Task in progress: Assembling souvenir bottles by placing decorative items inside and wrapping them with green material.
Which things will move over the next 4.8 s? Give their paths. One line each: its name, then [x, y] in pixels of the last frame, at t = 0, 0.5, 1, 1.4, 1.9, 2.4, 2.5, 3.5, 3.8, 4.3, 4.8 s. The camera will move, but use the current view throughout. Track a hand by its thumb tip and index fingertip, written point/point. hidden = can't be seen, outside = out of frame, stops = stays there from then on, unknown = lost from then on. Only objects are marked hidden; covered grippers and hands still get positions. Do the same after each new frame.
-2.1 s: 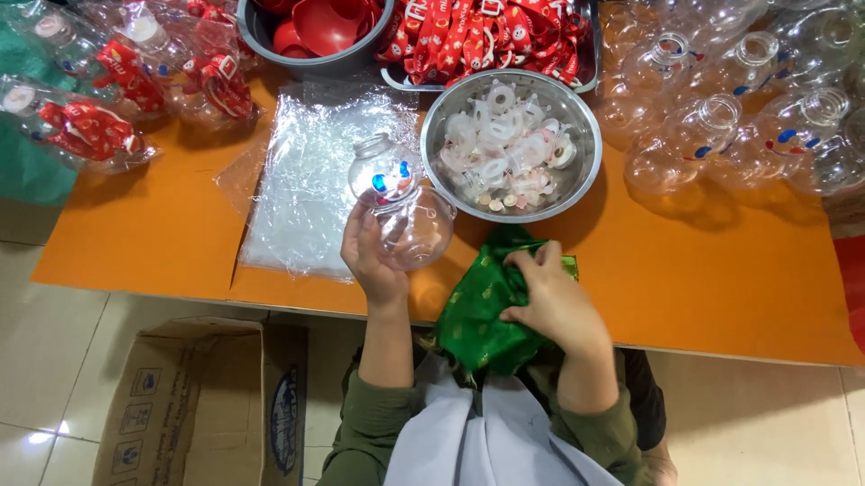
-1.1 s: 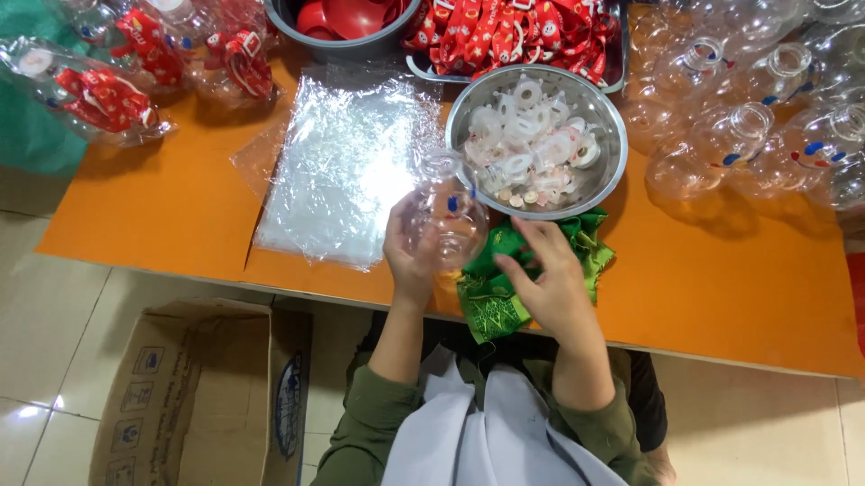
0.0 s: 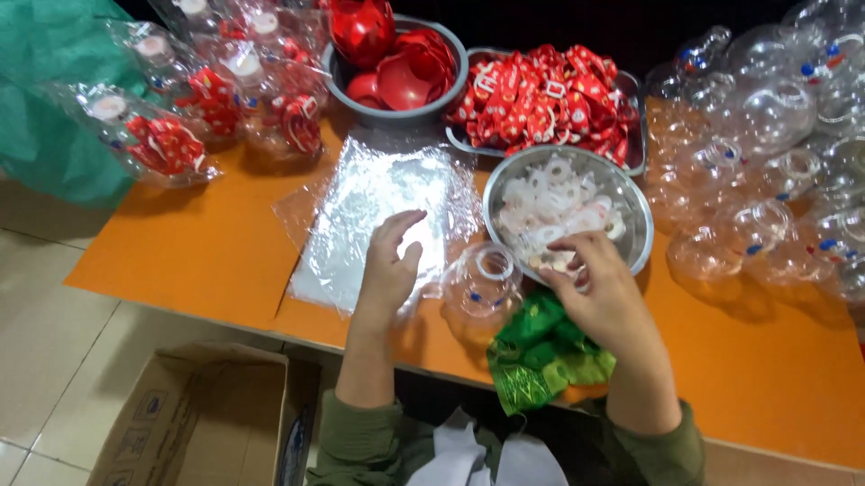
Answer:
green cloth with gold pattern: [543, 355] [543, 355] [543, 355] [543, 355] [543, 355] [543, 355] [543, 355] [551, 333] [561, 347] [590, 337] [615, 317]
red plastic shell with curved prongs: [403, 82] [403, 82] [404, 91] [413, 99] [433, 150] [615, 336] [626, 353] [526, 339] [538, 355] [571, 351] [560, 355]
left hand: [416, 247]/[427, 212] [424, 137]/[406, 111] [414, 136]/[415, 120] [415, 109]/[414, 95] [416, 138]/[419, 114] [587, 371]/[573, 279] [615, 416]/[598, 300] [531, 395]/[507, 282] [544, 401]/[531, 284] [574, 376]/[569, 291] [551, 384]/[556, 296]
right hand: [535, 275]/[546, 248] [439, 163]/[440, 137] [427, 153]/[418, 108] [428, 138]/[417, 96] [478, 155]/[471, 127] [678, 328]/[651, 320] [675, 334]/[648, 327] [569, 308]/[601, 301] [590, 319]/[598, 316] [620, 314]/[622, 312] [609, 312]/[646, 306]

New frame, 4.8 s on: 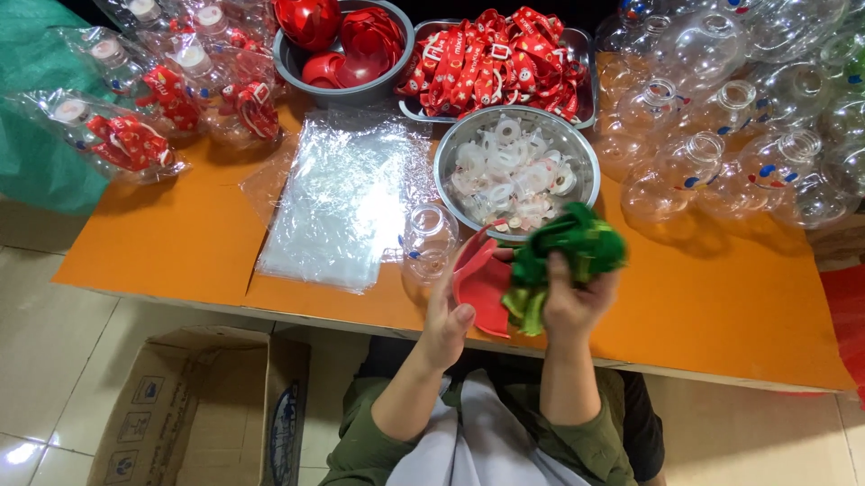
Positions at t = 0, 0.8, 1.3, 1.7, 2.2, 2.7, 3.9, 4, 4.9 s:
green cloth with gold pattern: [564, 261] [542, 266] [504, 275] [496, 278] [508, 278] [497, 273] [487, 265] [488, 254] [493, 263]
red plastic shell with curved prongs: [480, 283] [488, 286] [492, 274] [486, 265] [498, 264] [487, 255] [480, 253] [482, 255] [487, 253]
left hand: [475, 312]/[488, 237] [482, 308]/[501, 237] [497, 302]/[490, 228] [475, 286]/[477, 219] [488, 290]/[489, 226] [481, 275]/[481, 215] [458, 266]/[468, 221] [462, 267]/[469, 220] [466, 267]/[472, 221]
right hand: [553, 254]/[585, 243] [522, 263]/[557, 247] [495, 311]/[491, 276] [490, 284]/[483, 275] [503, 288]/[505, 281] [491, 286]/[479, 271] [480, 304]/[464, 265] [479, 306]/[468, 258] [467, 310]/[467, 267]

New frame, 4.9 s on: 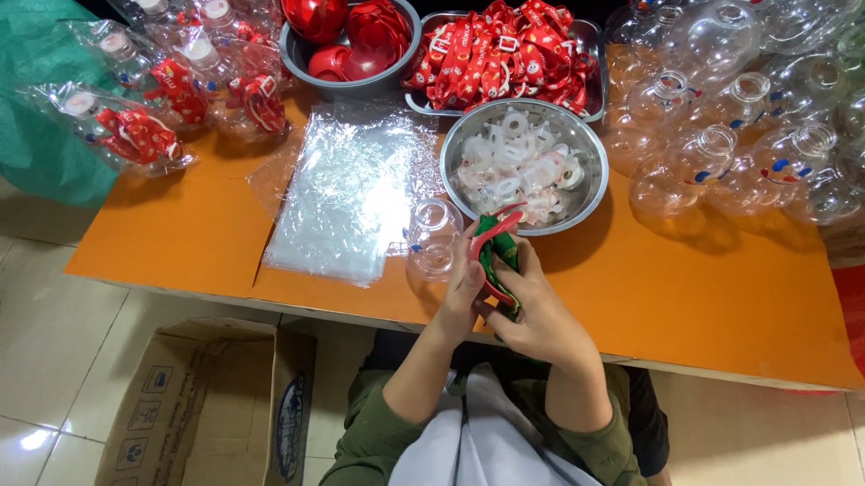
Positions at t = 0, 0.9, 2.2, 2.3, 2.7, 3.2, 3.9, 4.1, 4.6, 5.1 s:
green cloth with gold pattern: [499, 261] [499, 259] [526, 261] [528, 254] [545, 251] [521, 289] [550, 318] [541, 287] [549, 280] [534, 275]
red plastic shell with curved prongs: [492, 251] [491, 252] [506, 265] [507, 266] [510, 269] [500, 260] [530, 267] [497, 248] [507, 252] [500, 241]
left hand: [471, 265]/[478, 218] [473, 268]/[482, 218] [491, 279]/[497, 224] [496, 280]/[501, 225] [497, 279]/[507, 229] [484, 271]/[492, 222] [497, 269]/[502, 228] [487, 266]/[482, 234] [516, 284]/[523, 283] [512, 275]/[505, 307]
right hand: [472, 308]/[472, 265] [470, 301]/[475, 264] [513, 254]/[512, 245] [520, 251]/[519, 242] [533, 245]/[536, 244] [499, 284]/[492, 263] [537, 283]/[569, 268] [543, 255]/[544, 261] [538, 270]/[557, 275] [532, 277]/[540, 284]

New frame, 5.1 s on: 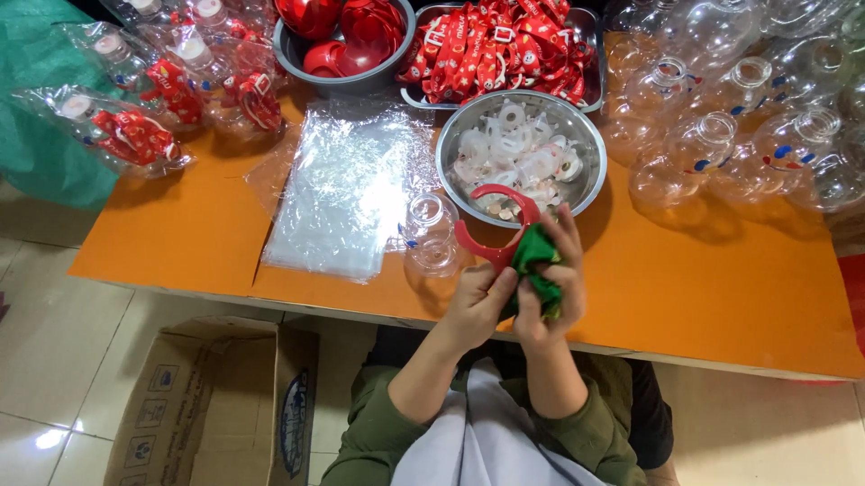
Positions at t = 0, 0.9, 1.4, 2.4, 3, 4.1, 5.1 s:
green cloth with gold pattern: [535, 270] [539, 284] [536, 279] [513, 280] [541, 266] [510, 285] [572, 278]
red plastic shell with curved prongs: [500, 236] [494, 278] [495, 254] [497, 253] [513, 269] [496, 223] [525, 244]
left hand: [513, 271]/[507, 303] [495, 282]/[481, 302] [481, 262]/[493, 291] [476, 293]/[468, 302] [508, 291]/[495, 316] [461, 248]/[481, 240] [477, 252]/[494, 254]
right hand: [533, 272]/[541, 279] [525, 275]/[534, 263] [525, 272]/[541, 268] [490, 267]/[496, 262] [526, 237]/[536, 238] [490, 272]/[503, 285] [576, 253]/[583, 254]

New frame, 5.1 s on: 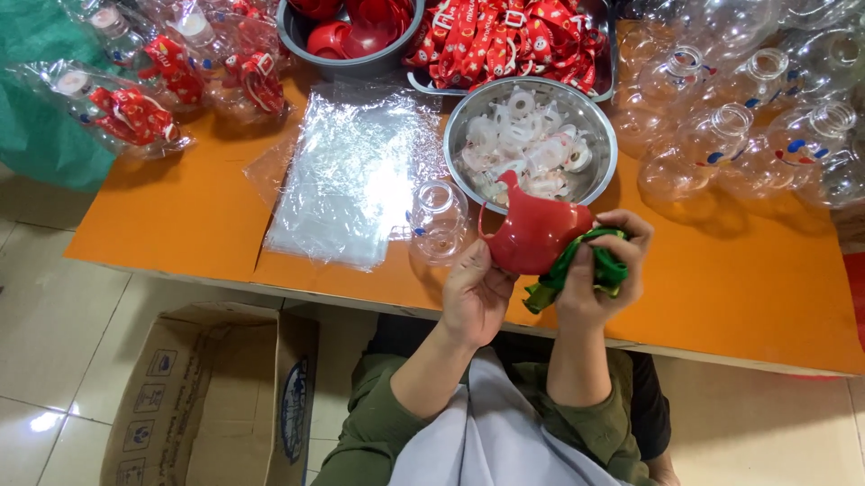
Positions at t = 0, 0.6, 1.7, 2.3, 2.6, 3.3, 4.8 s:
green cloth with gold pattern: [581, 267] [591, 270] [516, 262] [525, 255] [530, 288] [585, 268] [576, 253]
red plastic shell with curved prongs: [534, 232] [560, 206] [508, 226] [514, 231] [507, 225] [500, 235] [598, 239]
left hand: [484, 240]/[502, 242] [493, 228]/[509, 199] [490, 247]/[495, 196] [498, 252]/[505, 200] [478, 245]/[496, 195] [477, 253]/[485, 198] [518, 250]/[484, 212]
right hand: [586, 242]/[593, 243] [590, 241]/[601, 243] [503, 255]/[495, 237] [511, 249]/[516, 240] [518, 284]/[521, 269] [536, 250]/[536, 239] [663, 242]/[627, 252]

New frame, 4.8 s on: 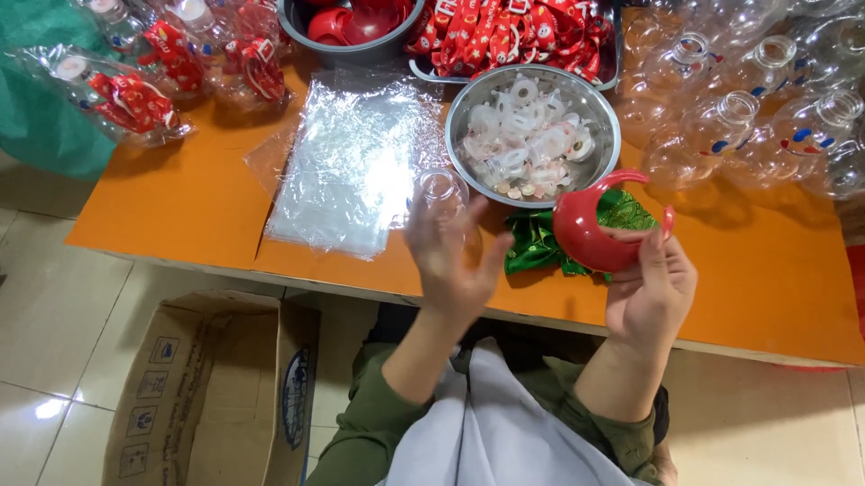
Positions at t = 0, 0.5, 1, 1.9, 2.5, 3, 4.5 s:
clear snowman-shaped plastic bottle: [441, 207] [437, 205] [445, 206] [446, 208] [455, 213] stops
red plastic shell with curved prongs: [597, 231] [596, 235] [588, 238] [461, 278] [460, 264] [462, 264] [456, 240]
left hand: [516, 240]/[483, 202] [453, 217]/[420, 166] [447, 212]/[449, 160] [442, 264]/[441, 283] [447, 246]/[445, 230] [444, 241]/[444, 241] [423, 222]/[432, 237]
right hand: [662, 234]/[627, 244] [658, 238]/[631, 252] [649, 234]/[622, 251] [480, 235]/[480, 256] [471, 233]/[475, 250] [473, 229]/[475, 257] [494, 201]/[479, 220]

